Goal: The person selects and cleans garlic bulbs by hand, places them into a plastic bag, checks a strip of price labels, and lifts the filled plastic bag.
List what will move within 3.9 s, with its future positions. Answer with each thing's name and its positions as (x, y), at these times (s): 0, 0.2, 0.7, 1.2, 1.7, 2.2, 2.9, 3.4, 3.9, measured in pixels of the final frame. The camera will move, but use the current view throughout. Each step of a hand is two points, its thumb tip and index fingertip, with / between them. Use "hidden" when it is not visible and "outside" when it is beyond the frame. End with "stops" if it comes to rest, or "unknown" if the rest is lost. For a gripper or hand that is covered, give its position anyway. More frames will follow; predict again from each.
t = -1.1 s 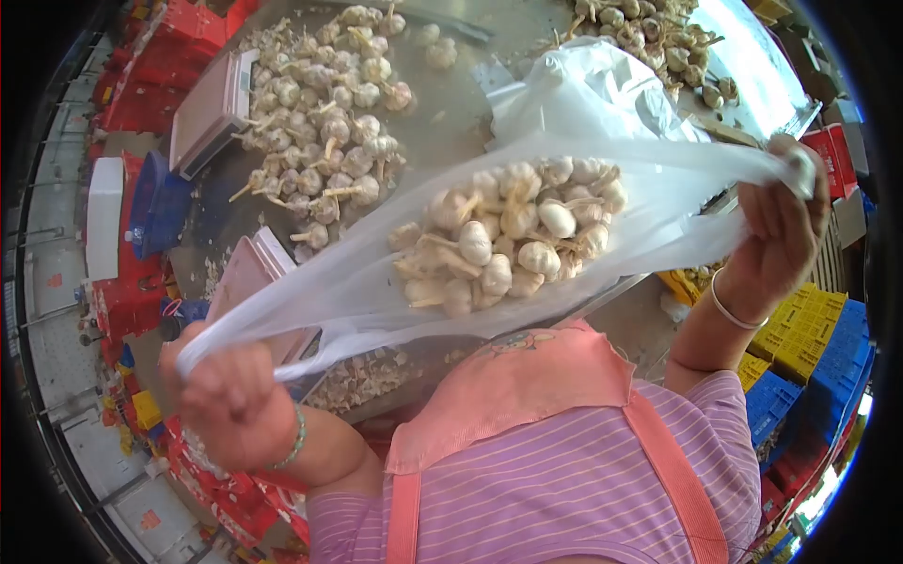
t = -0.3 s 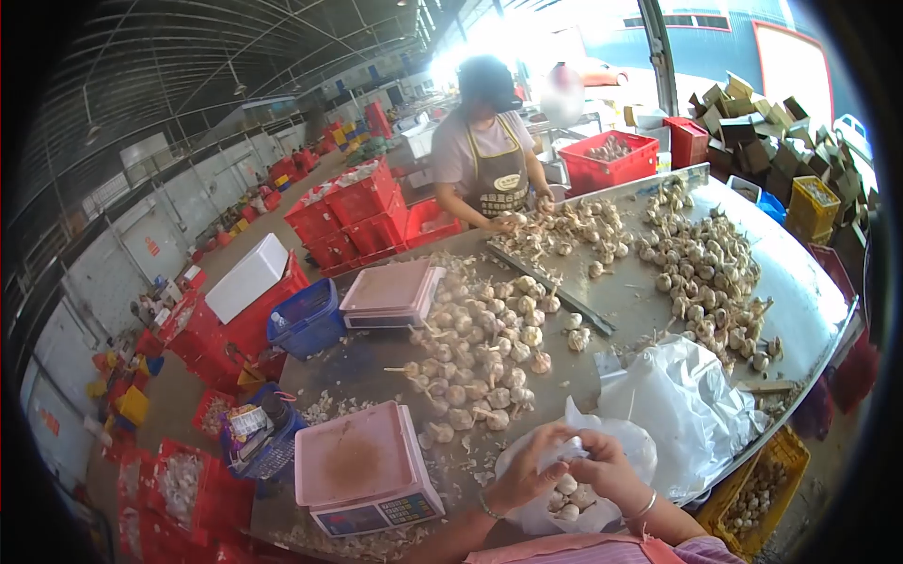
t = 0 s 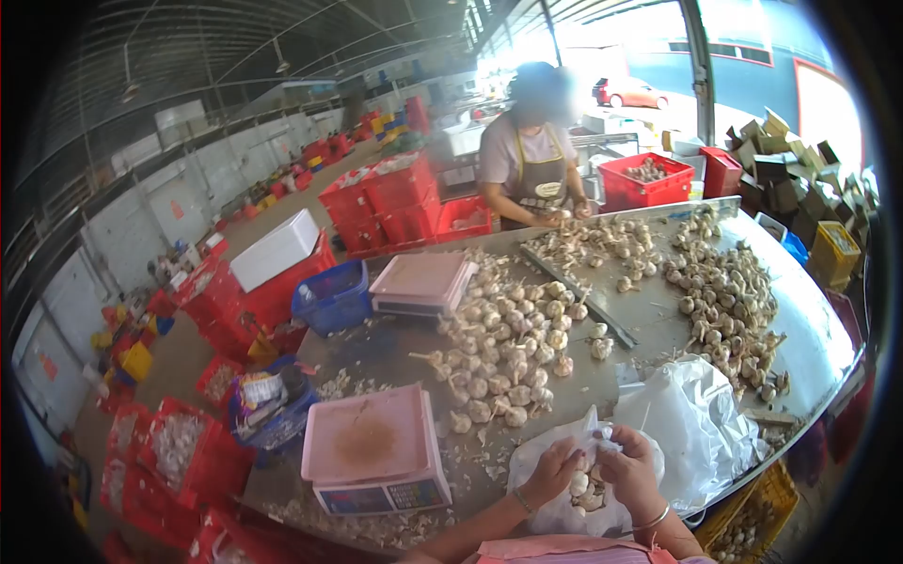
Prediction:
translucent plastic bag of garlic: (586, 479) (580, 485) (634, 489) (631, 498) (645, 486) (644, 473) (655, 466) (614, 488) hidden
left hand: (577, 449)/(578, 445) (580, 442)/(582, 445) (596, 461)/(599, 465) (613, 473)/(615, 477) (631, 473)/(631, 476) (635, 467)/(635, 471) (634, 462)/(634, 466) (595, 478)/(597, 481) unknown
right hand: (602, 448)/(604, 437) (589, 471)/(587, 458) (574, 490)/(567, 473) (627, 498)/(629, 486) (586, 496)/(594, 466) (589, 473)/(590, 450) (604, 447)/(605, 444) (638, 431)/(629, 442) unknown

